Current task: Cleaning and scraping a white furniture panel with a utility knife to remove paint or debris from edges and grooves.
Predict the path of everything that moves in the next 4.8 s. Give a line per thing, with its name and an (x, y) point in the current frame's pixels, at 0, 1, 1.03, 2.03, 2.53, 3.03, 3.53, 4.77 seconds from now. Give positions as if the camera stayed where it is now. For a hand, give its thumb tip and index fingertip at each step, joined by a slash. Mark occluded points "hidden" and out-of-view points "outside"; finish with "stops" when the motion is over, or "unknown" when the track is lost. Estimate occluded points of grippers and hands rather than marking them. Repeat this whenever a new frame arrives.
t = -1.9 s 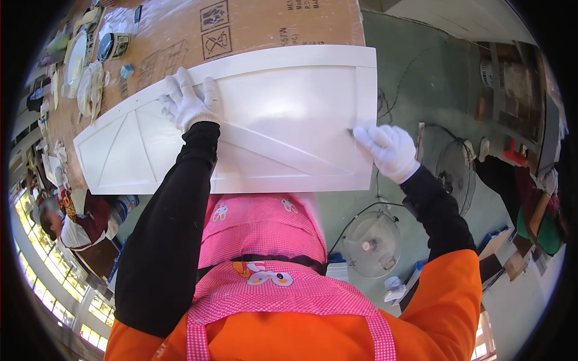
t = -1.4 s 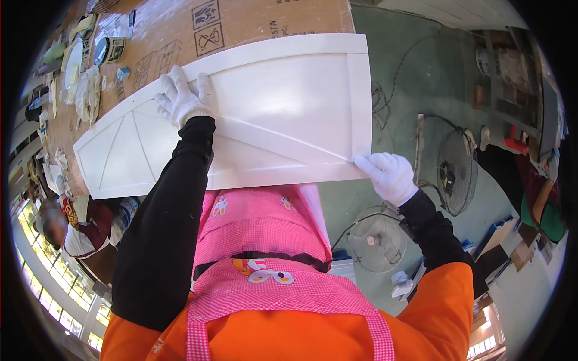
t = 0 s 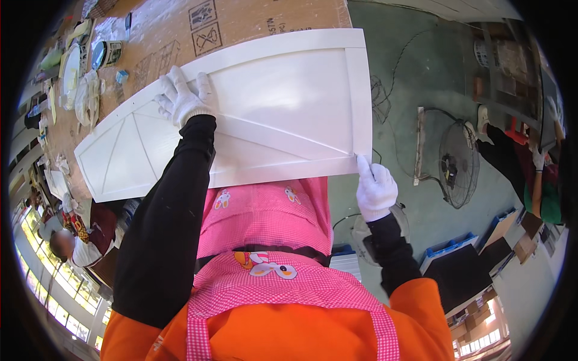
small metal utility knife blade: (356, 155) (388, 164) (386, 163) (371, 84) (347, 58) (400, 21) (281, 31) (229, 59)
right hand: (364, 172)/(359, 156) (369, 175)/(373, 162) (380, 174)/(386, 163) (380, 105)/(375, 85) (365, 68)/(352, 59) (405, 29)/(404, 23) (278, 39)/(283, 37) (214, 62)/(216, 53)

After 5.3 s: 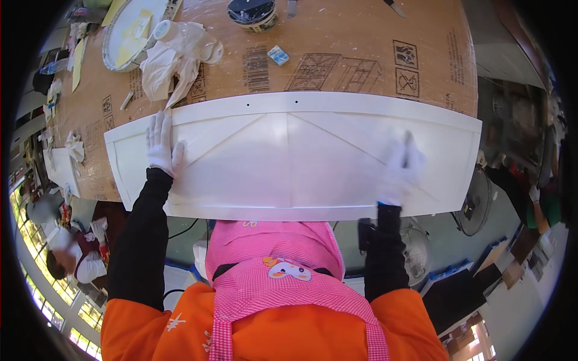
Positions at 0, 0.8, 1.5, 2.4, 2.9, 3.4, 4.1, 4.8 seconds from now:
small metal utility knife blade: (407, 144) (451, 201) (285, 183) (349, 237) (354, 223) (378, 241) (395, 256) (448, 227)
left hand: (180, 143)/(168, 116) (184, 137)/(174, 110) (189, 138)/(174, 111) (293, 133)/(288, 94) (213, 194)/(211, 183) (325, 135)/(317, 97) (360, 116)/(342, 78) (421, 238)/(420, 229)
right hand: (394, 152)/(398, 145) (443, 193)/(448, 192) (301, 190)/(286, 181) (336, 233)/(333, 225) (343, 222)/(341, 211) (370, 238)/(367, 229) (387, 250)/(385, 249) (443, 224)/(441, 223)

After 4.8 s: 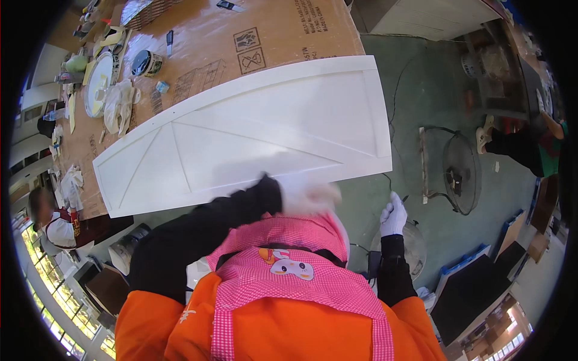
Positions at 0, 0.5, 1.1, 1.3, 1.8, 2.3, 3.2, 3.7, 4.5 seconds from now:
small metal utility knife blade: (404, 199) (401, 199) (403, 201) (409, 194) (403, 192) (391, 198) (366, 211) (393, 196) (329, 72)
left hand: (319, 206)/(322, 198) (322, 70)/(299, 48) (354, 244)/(348, 240) (363, 214)/(363, 205) (278, 156)/(268, 129) (349, 324)/(340, 311) outside outside (235, 102)/(228, 69)
right hand: (395, 196)/(393, 196) (393, 197)/(389, 195) (393, 200)/(391, 201) (400, 192)/(397, 193) (393, 190)/(391, 190) (391, 190)/(389, 190) (354, 209)/(353, 209) (386, 204)/(387, 198) (326, 74)/(333, 72)

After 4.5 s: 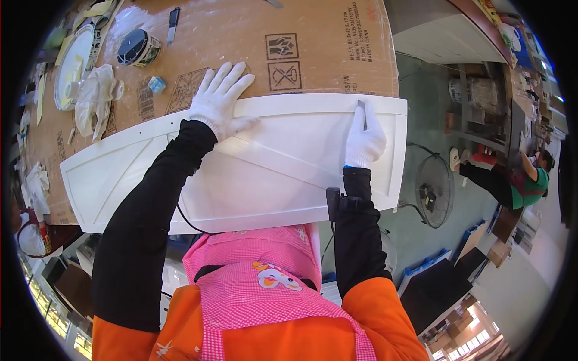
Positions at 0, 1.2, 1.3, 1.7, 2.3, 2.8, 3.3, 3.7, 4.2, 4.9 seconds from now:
small metal utility knife blade: (361, 105) (360, 106) (357, 106) (361, 106) (361, 107) (374, 109) (374, 110) (339, 101) (332, 98) (375, 106)
right hand: (359, 108)/(363, 104) (359, 111)/(363, 104) (356, 111)/(360, 104) (357, 112)/(362, 107) (359, 112)/(363, 107) (369, 112)/(374, 105) (376, 116)/(383, 109) (341, 110)/(346, 97) (328, 105)/(334, 94) (376, 108)/(383, 103)

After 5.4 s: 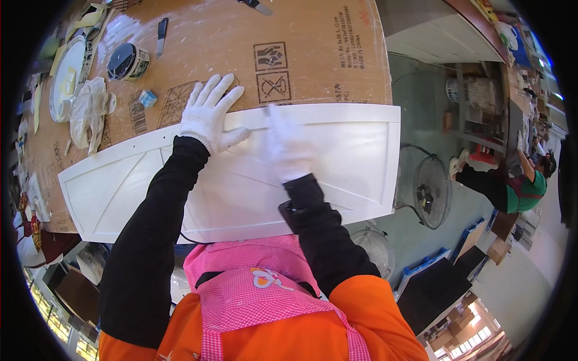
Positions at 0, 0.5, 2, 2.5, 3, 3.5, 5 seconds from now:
small metal utility knife blade: (268, 112) (314, 108) (281, 191) (278, 185) (367, 201) (375, 199) (366, 201)
left hand: (243, 128)/(239, 88) (247, 128)/(242, 87) (187, 227)/(185, 205) (186, 225)/(184, 204) (182, 223)/(181, 203) stops
right hand: (270, 129)/(273, 104) (310, 115)/(317, 101) (271, 194)/(271, 203) (267, 186)/(269, 198) (362, 205)/(372, 194) (374, 203)/(384, 194) (367, 205)/(375, 194)

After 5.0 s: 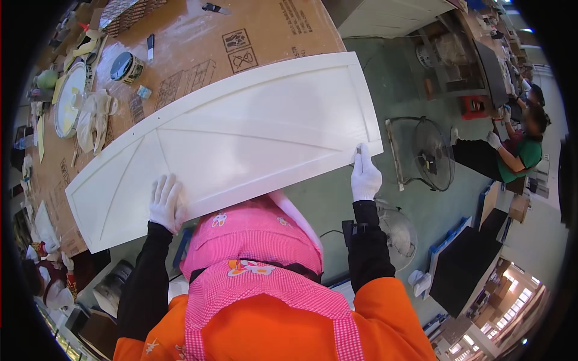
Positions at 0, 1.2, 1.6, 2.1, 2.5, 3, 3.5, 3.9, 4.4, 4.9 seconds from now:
small metal utility knife blade: (359, 151) (359, 149) (363, 147) (381, 144) (367, 148) (315, 167) (383, 147) (353, 149) (379, 135) (376, 132)
right hand: (360, 154)/(365, 142) (359, 154)/(364, 142) (359, 154)/(366, 142) (380, 149)/(386, 138) (364, 152)/(369, 141) (320, 174)/(322, 160) (381, 151)/(387, 143) (354, 156)/(358, 145) (378, 141)/(384, 131) (373, 139)/(374, 129)

